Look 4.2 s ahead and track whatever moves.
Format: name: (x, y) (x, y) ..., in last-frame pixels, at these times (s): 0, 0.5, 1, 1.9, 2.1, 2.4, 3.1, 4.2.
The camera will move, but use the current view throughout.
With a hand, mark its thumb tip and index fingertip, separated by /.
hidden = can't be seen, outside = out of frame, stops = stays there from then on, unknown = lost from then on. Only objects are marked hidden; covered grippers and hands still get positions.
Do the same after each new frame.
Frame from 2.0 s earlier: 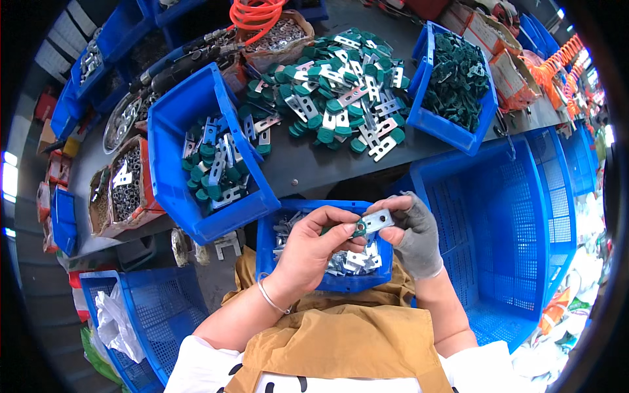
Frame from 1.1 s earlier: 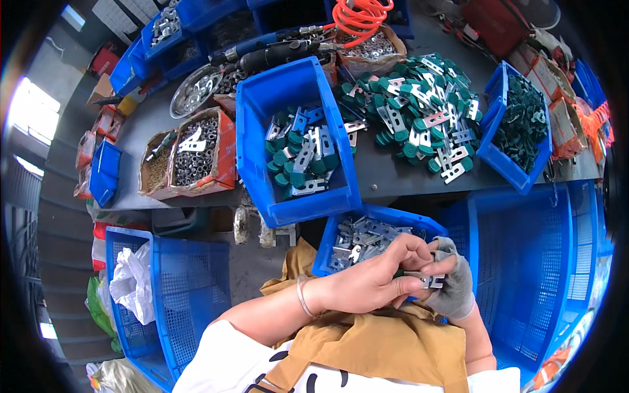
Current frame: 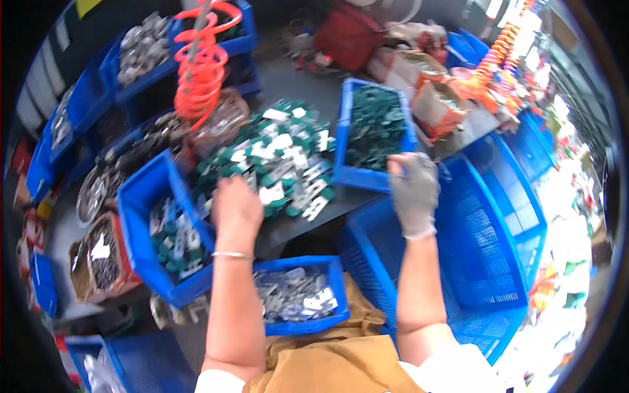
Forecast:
green-capped metal strip: hidden hidden (263, 255) (270, 282) (263, 285) (265, 282) (250, 290) (272, 307)
left hand: (246, 193)/(237, 191) (221, 202)/(218, 192) (265, 260)/(265, 246) (262, 281)/(263, 276) (255, 285)/(255, 279) (258, 284)/(255, 278) (243, 294)/(243, 286) (276, 303)/(275, 296)
right hand: (391, 164)/(392, 163) (348, 146)/(357, 143) (278, 266)/(283, 256) (278, 316)/(278, 307) (281, 312)/(284, 306) (301, 289)/(295, 276) (300, 301)/(292, 295) (298, 308)/(288, 291)

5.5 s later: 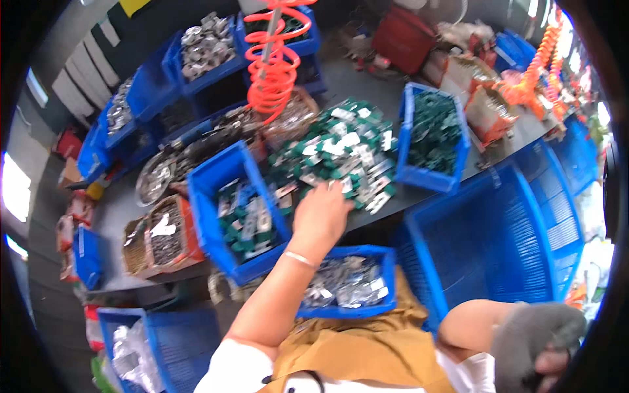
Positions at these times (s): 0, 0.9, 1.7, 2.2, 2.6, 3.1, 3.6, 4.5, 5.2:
green-capped metal strip: hidden (335, 242) (330, 248) (336, 262) (348, 273) (343, 286) hidden hidden hidden
small silver metal plate: hidden hidden hidden hidden (356, 265) (363, 282) hidden hidden hidden
green-capped metal strip: hidden hidden hidden hidden hidden hidden hidden (341, 186) (345, 241)
left hand: (346, 206)/(334, 190) (328, 240)/(336, 232) (319, 250)/(324, 236) (326, 264)/(329, 258) (338, 273)/(342, 268) (351, 284)/(350, 267) (217, 169)/(219, 157) (335, 192)/(342, 176) (330, 238)/(333, 226)
right hand: (543, 371)/(540, 363) (433, 142)/(441, 132) (339, 260)/(341, 254) (352, 279)/(357, 274) (365, 266)/(363, 265) (363, 296)/(368, 281) (348, 281)/(342, 267) (421, 154)/(425, 153) (377, 268)/(375, 262)

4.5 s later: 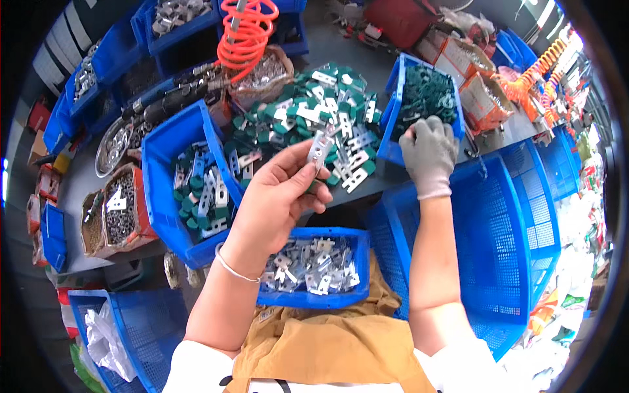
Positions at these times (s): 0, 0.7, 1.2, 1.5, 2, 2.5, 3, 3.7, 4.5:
green-capped metal strip: (317, 157) (317, 222) (323, 244) (322, 259) (324, 286) hidden hidden hidden hidden
small silver metal plate: hidden hidden (355, 247) (342, 252) (343, 284) hidden hidden hidden hidden
green-capped metal strip: hidden hidden hidden hidden hidden hidden hidden (325, 218) (330, 233)
left hand: (310, 165)/(321, 145) (300, 218)/(305, 203) (313, 243)/(318, 237) (322, 253)/(325, 247) (327, 290)/(325, 262) (191, 226)/(186, 216) (296, 183)/(299, 176) (314, 204)/(331, 201) (320, 232)/(325, 225)
right hand: (412, 132)/(417, 132) (351, 254)/(350, 247) (351, 256)/(353, 248) (345, 265)/(344, 239) (325, 304)/(323, 278) (339, 263)/(334, 255) (344, 234)/(342, 229) (358, 210)/(354, 212) (332, 264)/(328, 259)

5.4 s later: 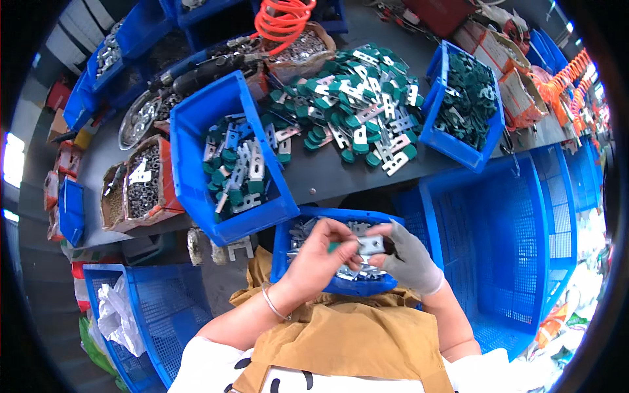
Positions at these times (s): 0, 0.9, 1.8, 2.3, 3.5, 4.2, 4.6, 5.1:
green-capped metal strip: hidden hidden (375, 183) (384, 183) (361, 216) hidden hidden hidden
left hand: (354, 243)/(351, 232) (324, 135)/(319, 125) (363, 189)/(373, 178) (378, 171)/(390, 170) (367, 212)/(366, 200) (277, 160)/(291, 134) (223, 85)/(225, 86) (311, 121)/(307, 116)
right hand: (369, 255)/(369, 238) (354, 245)/(349, 236) (452, 121)/(457, 109) (409, 176)/(410, 175) (396, 217)/(389, 195) (378, 270)/(410, 176) (377, 223)/(375, 212) (409, 190)/(408, 181)

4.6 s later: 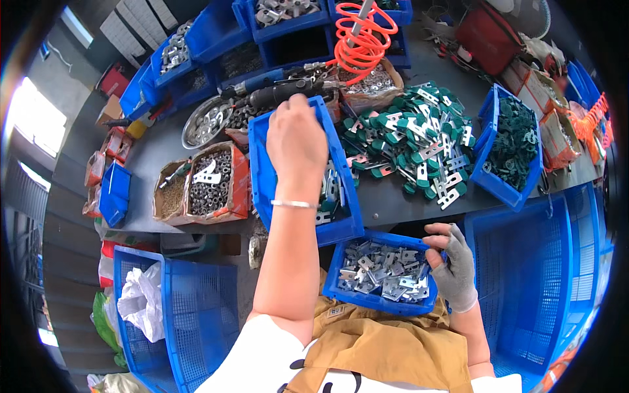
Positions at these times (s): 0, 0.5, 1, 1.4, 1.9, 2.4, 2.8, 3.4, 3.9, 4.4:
green-capped metal strip: hidden hidden hidden (418, 207) (406, 228) (407, 254) (399, 264) hidden hidden hidden
small silver metal plate: hidden hidden hidden hidden hidden (428, 251) (421, 263) hidden hidden hidden
left hand: (306, 108)/(306, 109) (377, 153)/(373, 147) (384, 157)/(381, 156) (420, 215)/(425, 195) (399, 227)/(402, 220) (403, 250)/(407, 244) (409, 259)/(409, 242) (337, 131)/(338, 123) (378, 176)/(375, 169) (407, 183)/(416, 157)
right hand: (427, 251)/(428, 241) (457, 224)/(458, 217) (503, 173)/(509, 173) (496, 183)/(500, 185) (394, 268)/(387, 264) (433, 254)/(439, 252) (416, 275)/(424, 263) (418, 261)/(419, 253) (502, 188)/(504, 185) (508, 161)/(513, 161)

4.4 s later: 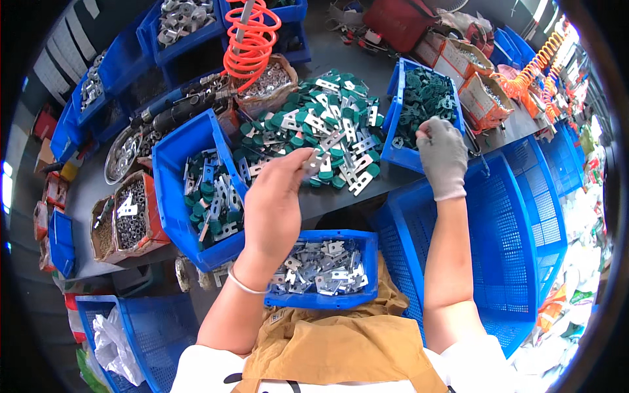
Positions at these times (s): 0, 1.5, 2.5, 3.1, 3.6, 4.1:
green-capped metal strip: (313, 164) (338, 254) hidden hidden hidden hidden
green-capped metal strip: hidden hidden hidden hidden (313, 174) (319, 226)
left hand: (300, 178)/(304, 149) (326, 251)/(330, 245) (244, 196)/(248, 177) (269, 171)/(261, 167) (321, 185)/(313, 161) (304, 209)/(327, 208)
right hand: (422, 129)/(427, 128) (365, 236)/(367, 225) (336, 271)/(342, 227) (352, 233)/(349, 227) (414, 140)/(420, 140) (369, 208)/(366, 206)

